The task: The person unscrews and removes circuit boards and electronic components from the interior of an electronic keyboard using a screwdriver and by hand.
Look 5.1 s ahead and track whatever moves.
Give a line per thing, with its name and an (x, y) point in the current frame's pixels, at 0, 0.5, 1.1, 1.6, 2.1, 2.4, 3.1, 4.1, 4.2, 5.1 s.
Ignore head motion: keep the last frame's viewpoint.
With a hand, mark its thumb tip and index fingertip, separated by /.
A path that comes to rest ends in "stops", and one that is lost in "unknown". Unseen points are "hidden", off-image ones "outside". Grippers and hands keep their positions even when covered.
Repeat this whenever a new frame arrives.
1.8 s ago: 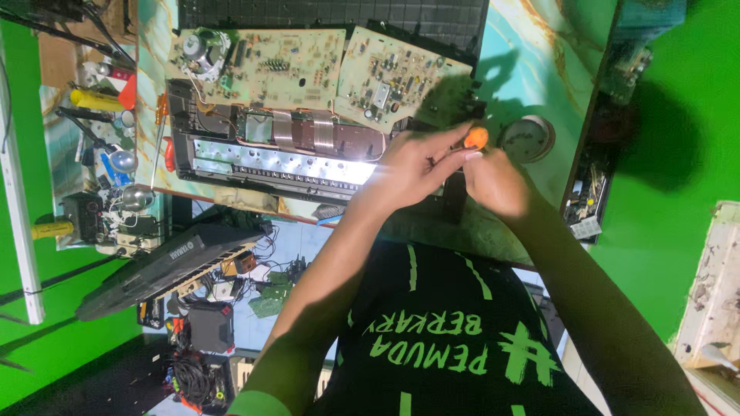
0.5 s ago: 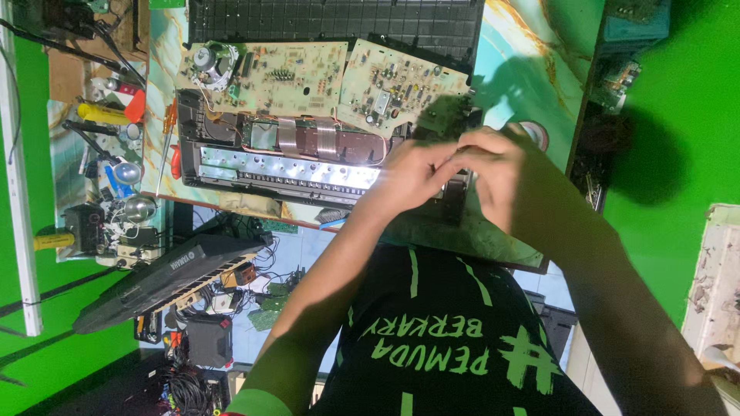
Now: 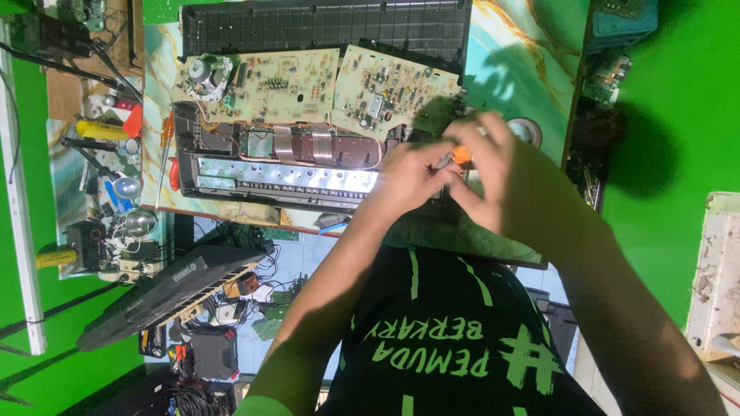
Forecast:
orange and black screwdriver: (460, 155) (474, 145) (476, 146) (466, 152) (456, 157) (460, 153) (470, 144) hidden hidden (509, 125)
left hand: (456, 170)/(456, 154) (457, 163)/(450, 130) (455, 161)/(461, 130) (462, 169)/(464, 155) (460, 167)/(465, 136) (460, 154)/(466, 141) (462, 157)/(456, 122) (463, 163)/(469, 136) (468, 158)/(471, 138) (416, 133)/(404, 157)
right hand: (455, 184)/(457, 146) (458, 159)/(474, 138) (459, 159)/(472, 125) (456, 159)/(459, 131) (448, 177)/(456, 124) (460, 164)/(462, 137) (448, 145)/(468, 119) (470, 162)/(446, 113) (475, 172)/(450, 121) (465, 152)/(463, 150)

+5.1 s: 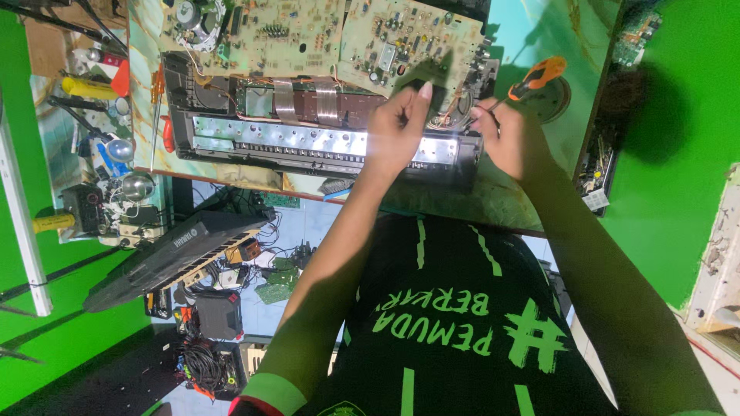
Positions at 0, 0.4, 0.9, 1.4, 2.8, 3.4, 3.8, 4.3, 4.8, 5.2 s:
orange and black screwdriver: (530, 84) (530, 91) (552, 105) (555, 119) (419, 101) (579, 48) (626, 120) (583, 200) (510, 178) (483, 163)
left hand: (427, 92)/(412, 120) (437, 120)/(430, 129) (444, 136)/(451, 133) (450, 130)/(451, 133) (405, 90)/(448, 97) (395, 103)/(417, 105) (361, 88)/(369, 101) (370, 91)/(373, 103) (372, 84)/(380, 99) (374, 111)/(388, 118)
right hand: (479, 116)/(476, 113) (478, 113)/(476, 112) (490, 113)/(487, 113) (493, 116)/(492, 116) (457, 141)/(461, 131) (520, 114)/(498, 125) (518, 119)/(509, 123) (527, 135)/(526, 128) (470, 131)/(474, 120) (459, 119)/(461, 109)

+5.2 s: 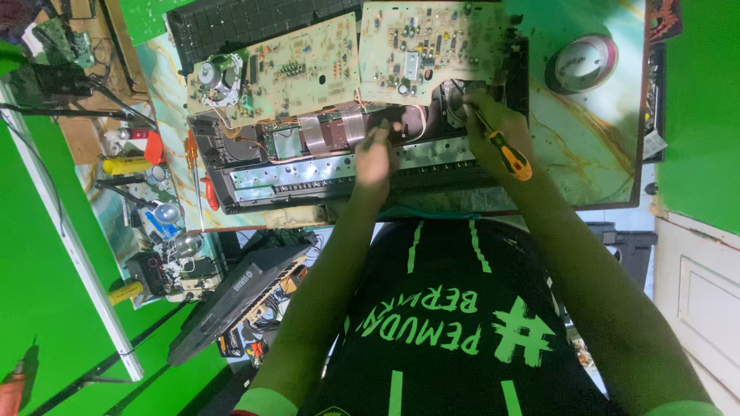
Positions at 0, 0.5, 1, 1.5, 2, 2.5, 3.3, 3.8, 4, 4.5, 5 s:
orange and black screwdriver: (503, 146) (495, 152) (465, 97) (614, 71) outside outside (504, 107) (476, 160) (471, 163) (491, 147) (568, 111)
long beige and green circuit board: (275, 73) (275, 73) (275, 73) (275, 73) (263, 86) (249, 79) (241, 109) (249, 148) (259, 168) (269, 172) (261, 164)
short beige and green circuit board: (430, 50) (430, 50) (430, 50) (430, 50) (408, 51) (403, 57) (400, 116) (406, 149) (408, 156) (412, 161) (398, 144)
round silver speaker: (217, 79) (217, 79) (217, 79) (217, 79) (217, 79) (190, 75) (211, 160) (211, 160) hidden hidden hidden
left hand: (384, 123)/(399, 125) (396, 134)/(413, 142) (442, 89)/(464, 60) (362, 76)/(358, 69) (358, 34)/(355, 45) (339, 51)/(342, 60) (345, 122)/(347, 124) (348, 172)/(345, 162) (357, 191)/(355, 184) (367, 203)/(362, 209) (387, 173)/(389, 159)
right hand: (467, 109)/(467, 99) (462, 118)/(461, 106) (446, 93)/(441, 89) (518, 80)/(510, 86) (501, 29)/(507, 35) (517, 46)/(521, 44) (520, 123)/(525, 109) (502, 171)/(502, 155) (500, 178)/(499, 163) (504, 175)/(504, 166) (538, 146)/(523, 151)

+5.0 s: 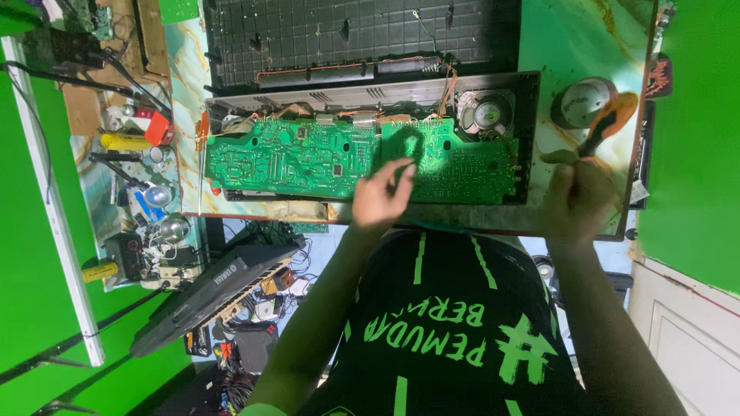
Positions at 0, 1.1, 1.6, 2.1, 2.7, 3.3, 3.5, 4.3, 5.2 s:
orange and black screwdriver: (599, 133) (584, 123) (577, 144) (538, 53) (530, 53) (506, 105) (509, 100) (521, 86) (521, 86)
small metal screw: hidden hidden hidden hidden (466, 77) hidden hidden (465, 162) hidden
left hand: (411, 172)/(413, 159) (501, 107)/(475, 113) (501, 92)/(475, 108) (503, 68)/(500, 42) (429, 27)/(488, 17) (450, 14)/(521, 28) (448, 31)/(516, 42) (420, 127)/(485, 114) (517, 98)/(509, 57)
right hand: (566, 163)/(549, 167) (527, 118)/(530, 96) (520, 104)/(516, 95) (507, 76)/(506, 77) (503, 75)/(507, 79) (494, 105)/(492, 100) (490, 94)/(489, 90) (474, 169)/(476, 153) (565, 97)/(563, 92)

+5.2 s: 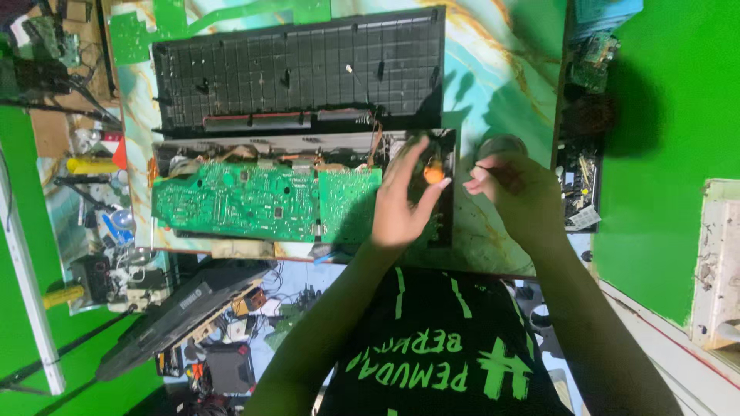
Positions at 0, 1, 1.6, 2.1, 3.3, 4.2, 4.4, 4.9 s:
orange and black screwdriver: (434, 173) (430, 141) (437, 166) (430, 153) hidden (441, 139) (438, 142) (446, 142)
left hand: (434, 180)/(422, 147) (440, 144)/(444, 128) (439, 164)/(438, 140) (429, 167)/(429, 140) (436, 171)/(440, 155) (443, 157)/(441, 124) (439, 158)/(440, 135) (450, 151)/(448, 137)
right hand: (481, 174)/(482, 167) (482, 127)/(483, 113) (448, 181)/(452, 156) (421, 164)/(429, 138) (428, 187)/(422, 154) (434, 156)/(425, 125) (420, 167)/(433, 127) (432, 146)/(425, 101)

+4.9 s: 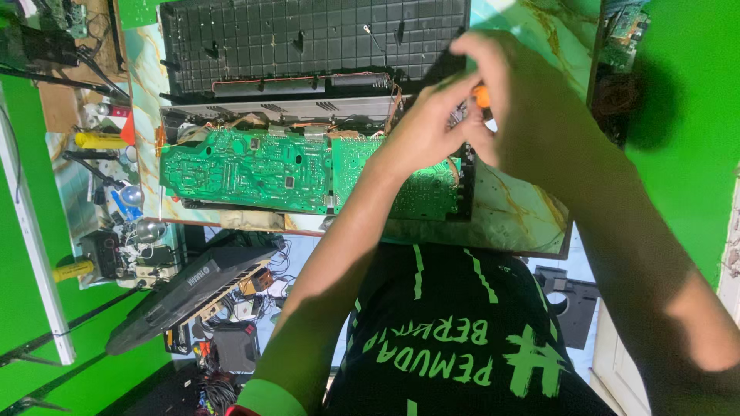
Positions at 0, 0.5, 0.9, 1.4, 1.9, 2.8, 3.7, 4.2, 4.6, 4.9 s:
orange and black screwdriver: (481, 97) (486, 107) (473, 95) (475, 98) (477, 101) (468, 88) (498, 81) (555, 76) (561, 59) (550, 78)
left hand: (480, 114)/(480, 98) (476, 119)/(486, 105) (471, 118)/(469, 100) (478, 112)/(489, 86) (472, 118)/(470, 96) (463, 112)/(476, 92) (487, 120)/(478, 74) (438, 133)/(435, 119) (438, 143)/(436, 127) (438, 145)/(435, 126)
right hand: (469, 97)/(468, 40) (457, 114)/(484, 81) (453, 110)/(485, 57) (470, 102)/(466, 60) (458, 120)/(474, 61) (463, 123)/(458, 58) (473, 117)/(474, 117) (494, 103)/(492, 101) (493, 96)/(492, 97) (489, 102)/(489, 100)

